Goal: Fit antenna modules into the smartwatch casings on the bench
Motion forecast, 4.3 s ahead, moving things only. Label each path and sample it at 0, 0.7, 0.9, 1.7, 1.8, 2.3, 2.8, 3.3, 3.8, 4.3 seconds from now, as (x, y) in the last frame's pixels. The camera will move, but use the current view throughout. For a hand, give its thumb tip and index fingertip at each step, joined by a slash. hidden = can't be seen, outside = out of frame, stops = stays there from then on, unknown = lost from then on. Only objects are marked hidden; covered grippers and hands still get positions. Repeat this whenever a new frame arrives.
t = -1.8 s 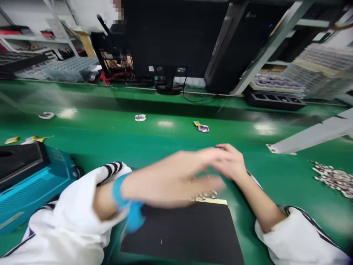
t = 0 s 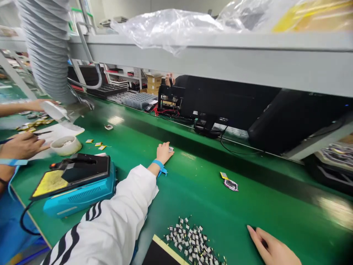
small black stick tool: hidden (249, 228) (244, 228) (232, 217) (231, 214) (231, 214) (230, 217) (231, 217) (234, 219) (234, 218)
left hand: (172, 147)/(169, 143) (198, 178)/(197, 176) (209, 213)/(210, 211) (223, 215)/(215, 222) (221, 210)/(213, 218) (218, 207)/(212, 213) (223, 213)/(212, 217) (227, 208)/(212, 208) (223, 206)/(213, 211) (224, 215)/(213, 210)
right hand: (246, 230)/(260, 249) (244, 229)/(235, 215) (236, 230)/(230, 217) (223, 213)/(217, 214) (223, 210)/(216, 210) (223, 212)/(216, 207) (220, 215)/(214, 213) (222, 214)/(216, 215) (224, 218)/(215, 209) (221, 213)/(216, 211)

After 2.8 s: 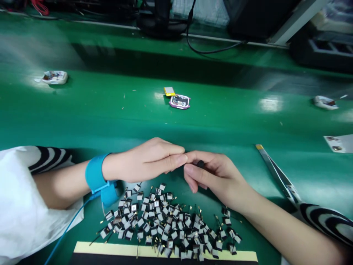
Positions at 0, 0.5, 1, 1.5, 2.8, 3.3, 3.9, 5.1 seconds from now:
small black stick tool: (200, 163) (202, 161) (207, 165) (207, 164) (205, 161) (205, 162) hidden hidden
left hand: (188, 159)/(171, 173) (195, 148)/(170, 158) (187, 150)/(170, 165) (189, 167)/(168, 164) (184, 165)/(169, 166) (186, 165)/(173, 171) (167, 200)/(182, 194) (169, 144)/(175, 136)
right hand: (183, 167)/(172, 168) (187, 163)/(176, 168) (190, 169)/(171, 162) (184, 164)/(173, 166) (185, 162)/(178, 170) (185, 162)/(178, 170) (213, 149)/(200, 150) (236, 141)/(220, 135)

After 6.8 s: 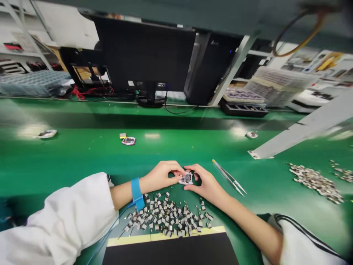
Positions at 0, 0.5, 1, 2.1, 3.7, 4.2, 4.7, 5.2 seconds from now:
left hand: (182, 176)/(186, 174) (187, 179)/(187, 181) (187, 178)/(186, 180) (191, 174)/(186, 179) unknown

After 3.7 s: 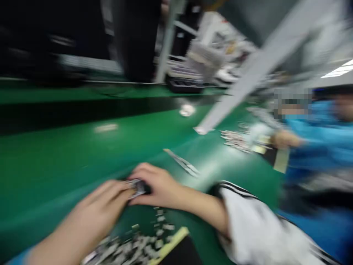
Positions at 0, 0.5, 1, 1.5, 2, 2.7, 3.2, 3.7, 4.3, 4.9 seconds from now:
white smartwatch casing: (136, 188) (132, 191) (127, 195) (130, 193) (131, 192) (129, 194) (130, 194) (127, 196) (128, 195) (122, 207)
small black stick tool: hidden hidden hidden hidden hidden (153, 179) (141, 192) (138, 199) (137, 193) hidden

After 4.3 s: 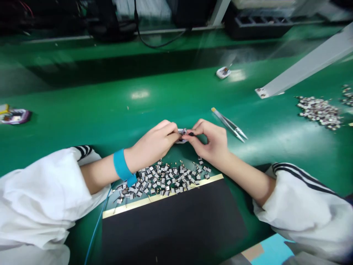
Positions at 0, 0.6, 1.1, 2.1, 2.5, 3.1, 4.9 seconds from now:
white smartwatch casing: (181, 135) (181, 140) (179, 142) (182, 140) (181, 137) (179, 133) (173, 141)
left hand: (180, 141)/(177, 142) (163, 133)/(182, 115) (176, 149)/(189, 119) (180, 147)/(184, 117) (178, 145)/(181, 117) (176, 141)/(176, 117) (178, 152)/(178, 120)
right hand: (184, 136)/(194, 141) (194, 129)/(198, 132) (181, 141)/(179, 138) (180, 132)/(182, 135) (182, 131)/(176, 134) (184, 125)/(177, 128) unknown

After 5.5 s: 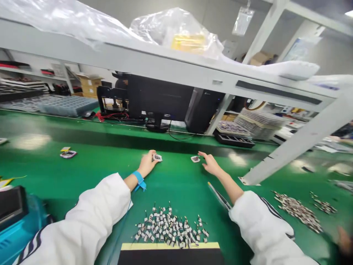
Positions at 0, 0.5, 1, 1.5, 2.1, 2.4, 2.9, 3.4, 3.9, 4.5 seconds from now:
white smartwatch casing: (158, 158) (146, 154) stops
white smartwatch casing: (195, 159) (191, 175) (183, 197) (181, 196) (179, 193) (179, 193) (182, 194) (181, 198) (180, 196) (179, 195)
left hand: (162, 158)/(161, 154) (173, 205)/(179, 202) (175, 196)/(177, 202) (174, 198)/(172, 198) (171, 198)/(175, 202) (170, 196)/(174, 200) (185, 192)/(186, 193) (187, 192)/(187, 194) stops
right hand: (198, 161)/(197, 155) (190, 177)/(191, 164) (187, 188)/(185, 187) (186, 199)/(186, 183) (187, 197)/(186, 185) stops

